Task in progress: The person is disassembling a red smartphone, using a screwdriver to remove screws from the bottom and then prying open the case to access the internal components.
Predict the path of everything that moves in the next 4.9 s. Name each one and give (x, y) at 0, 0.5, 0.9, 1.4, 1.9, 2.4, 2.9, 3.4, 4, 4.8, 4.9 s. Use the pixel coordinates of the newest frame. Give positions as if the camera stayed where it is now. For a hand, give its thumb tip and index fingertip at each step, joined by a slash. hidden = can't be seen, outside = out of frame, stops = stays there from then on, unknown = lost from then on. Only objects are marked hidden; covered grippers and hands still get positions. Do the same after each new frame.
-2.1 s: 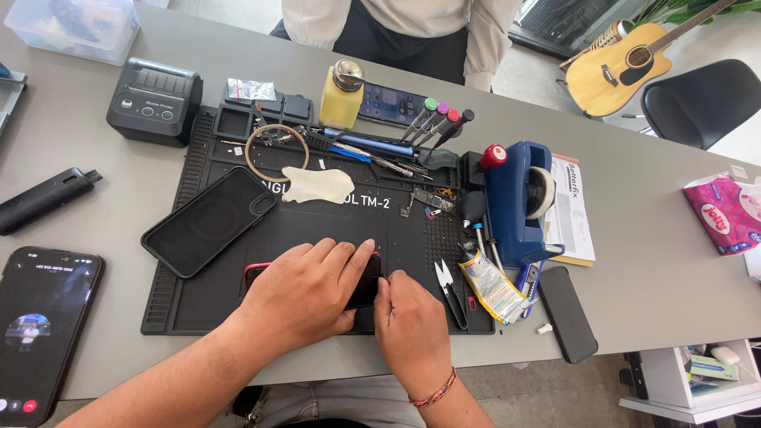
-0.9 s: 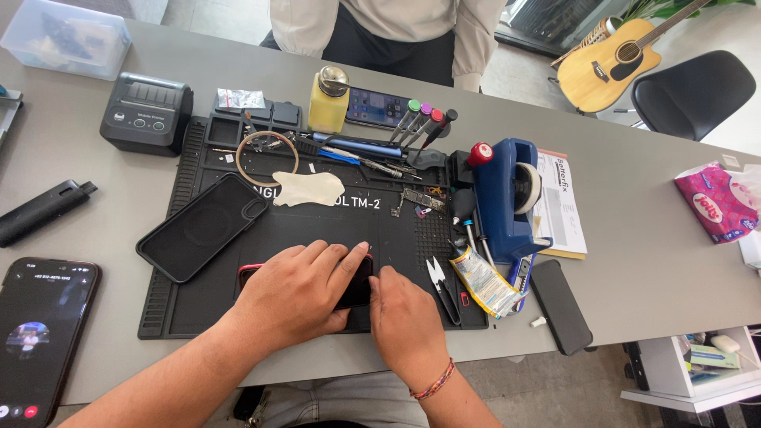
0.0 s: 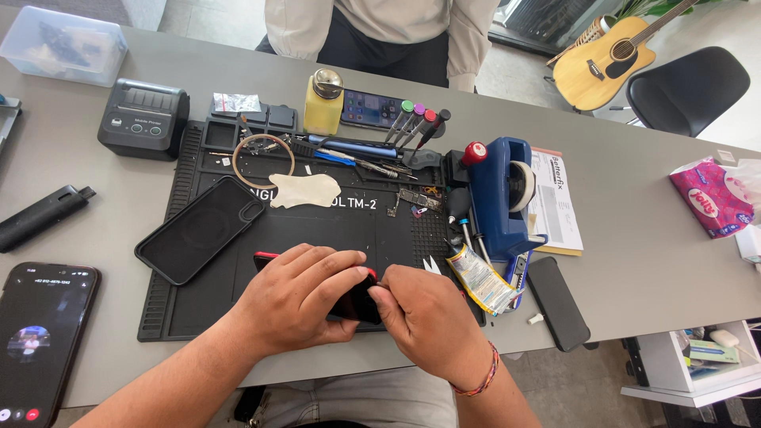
red smartphone: (333, 291) (329, 295) (326, 293) (301, 275) (295, 276) (283, 263) (287, 265) (277, 263) (266, 269) (262, 272) (264, 275)
flat metal pry tool with black handle: hidden hidden hidden (363, 285) (396, 289) (407, 294) hidden hidden (486, 272) stops
left hand: (354, 305)/(360, 279) (353, 307)/(344, 289) (350, 307)/(330, 296) (340, 299)/(280, 259) (337, 294)/(277, 267) (326, 281)/(282, 268) (329, 282)/(292, 279) (316, 274)/(292, 275) (296, 275)/(286, 275) (282, 293)/(274, 279) (291, 280)/(275, 280)
right hand: (377, 296)/(395, 312) (359, 306)/(388, 316) (349, 305)/(381, 315) (363, 293)/(386, 306) (395, 300)/(411, 312) (410, 306)/(421, 316) (483, 295)/(493, 303) (481, 252)/(482, 239) (318, 285)/(307, 273) (297, 284)/(297, 281) (302, 288)/(303, 295)

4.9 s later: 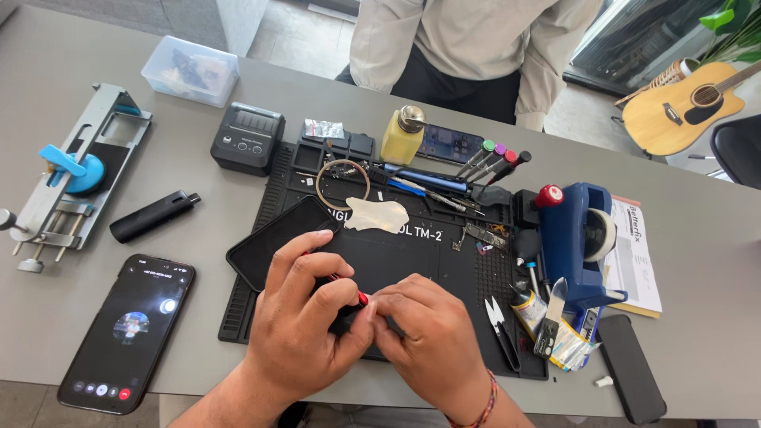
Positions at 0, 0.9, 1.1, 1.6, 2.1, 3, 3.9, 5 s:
red smartphone: (341, 295) (356, 306) (366, 289) (362, 304) (354, 299) (365, 300) (362, 295) (338, 297)
left hand: (368, 304)/(354, 302) (379, 308)/(360, 305) (387, 303)/(377, 279) (378, 355)/(361, 267) (383, 344)/(356, 287) (380, 330)/(373, 329) (378, 325)/(372, 325) (364, 336)/(343, 289)
right hand: (372, 312)/(372, 319) (370, 320)/(377, 333) (385, 315)/(372, 291) (337, 347)/(355, 268) (356, 346)/(357, 279) (389, 331)/(383, 328) (380, 333)/(380, 331) (372, 341)/(371, 339)

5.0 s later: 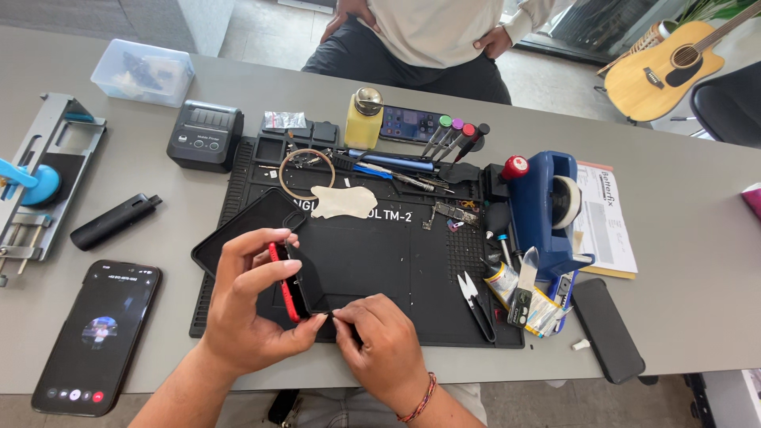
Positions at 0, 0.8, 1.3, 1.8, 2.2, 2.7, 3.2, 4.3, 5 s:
red smartphone: (293, 282) (317, 308) (371, 332) (359, 354) (352, 333) (351, 334) (347, 337) (346, 318) (342, 303)
left hand: (323, 318)/(294, 273) (316, 389)/(317, 379) (340, 425)/(338, 367) (361, 403)/(363, 312) (352, 353)/(339, 273) (350, 357)/(337, 275) (334, 339)/(329, 267) (338, 347)/(309, 261) (329, 344)/(329, 268)
right hand: (341, 323)/(339, 321) (380, 324)/(344, 321) (364, 351)/(370, 293) (352, 413)/(367, 335) (348, 399)/(361, 313) (349, 400)/(362, 320) (384, 367)/(372, 320) (366, 366)/(356, 302) (384, 338)/(353, 282)

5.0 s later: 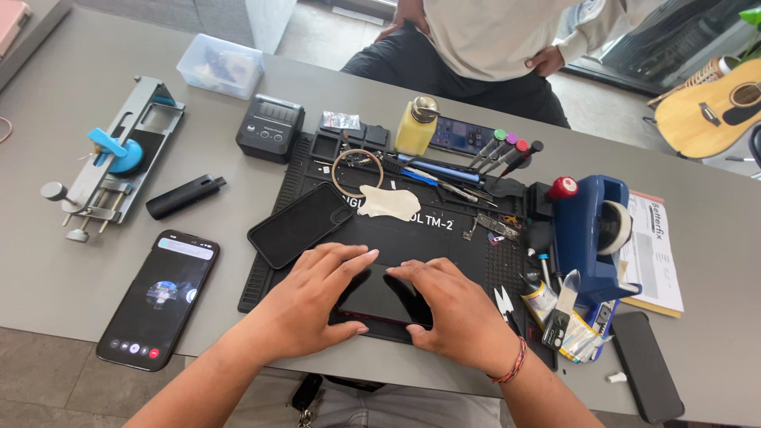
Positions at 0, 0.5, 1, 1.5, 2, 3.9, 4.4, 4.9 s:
left hand: (364, 334)/(374, 260) (362, 323)/(382, 241) (375, 270)/(375, 255) (348, 263)/(350, 253) (342, 257)/(347, 248) (355, 258)/(361, 244) stops
right hand: (416, 338)/(392, 279) (419, 335)/(417, 273) (476, 339)/(470, 330) (602, 342)/(604, 331) (598, 343)/(603, 329) unknown

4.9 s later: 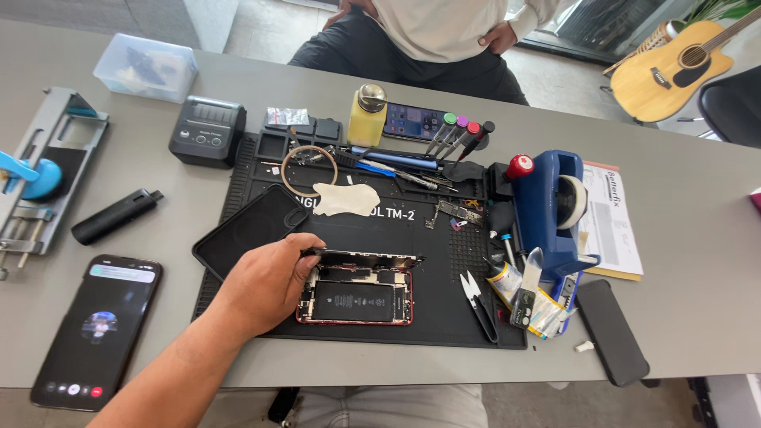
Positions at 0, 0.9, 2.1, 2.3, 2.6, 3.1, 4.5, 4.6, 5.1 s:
flat metal pry tool with black handle: (527, 289) (528, 287) (593, 237) stops
yellow and silver glue tube: (528, 302) (528, 302) (528, 302) (528, 302) (515, 287) (656, 287) (592, 287) stops
left hand: (312, 263)/(318, 248) (308, 266)/(314, 249) (306, 267)/(311, 249) (307, 266)/(312, 250) (308, 265)/(314, 250) (306, 266)/(312, 248) (304, 264)/(312, 242) (300, 263)/(308, 241) (299, 261)/(304, 240)

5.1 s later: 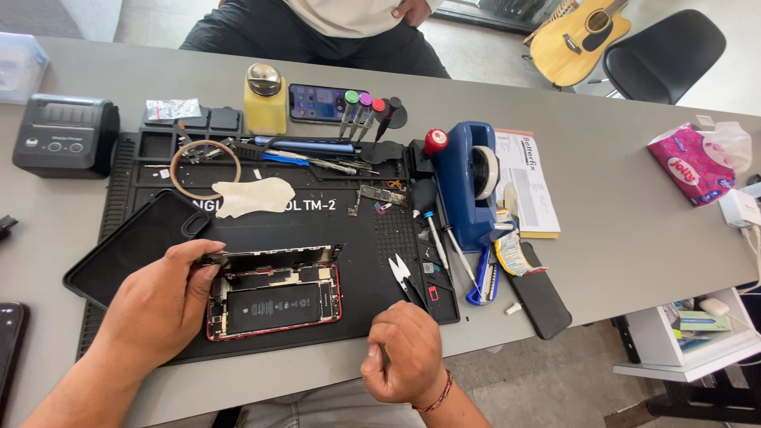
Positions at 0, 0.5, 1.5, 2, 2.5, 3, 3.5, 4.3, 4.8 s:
left hand: (206, 275)/(211, 250) (206, 275)/(214, 250) (204, 274)/(211, 249) (206, 274)/(212, 250) (215, 276)/(223, 252) (222, 276)/(230, 252) (211, 276)/(219, 250) stops
right hand: (376, 348)/(374, 349) (377, 344)/(371, 345) (381, 345)/(369, 345) (379, 345)/(367, 345) (375, 340)/(366, 343) (380, 334)/(369, 334) (388, 330)/(376, 334) (392, 330)/(379, 335) (394, 292)/(384, 287)

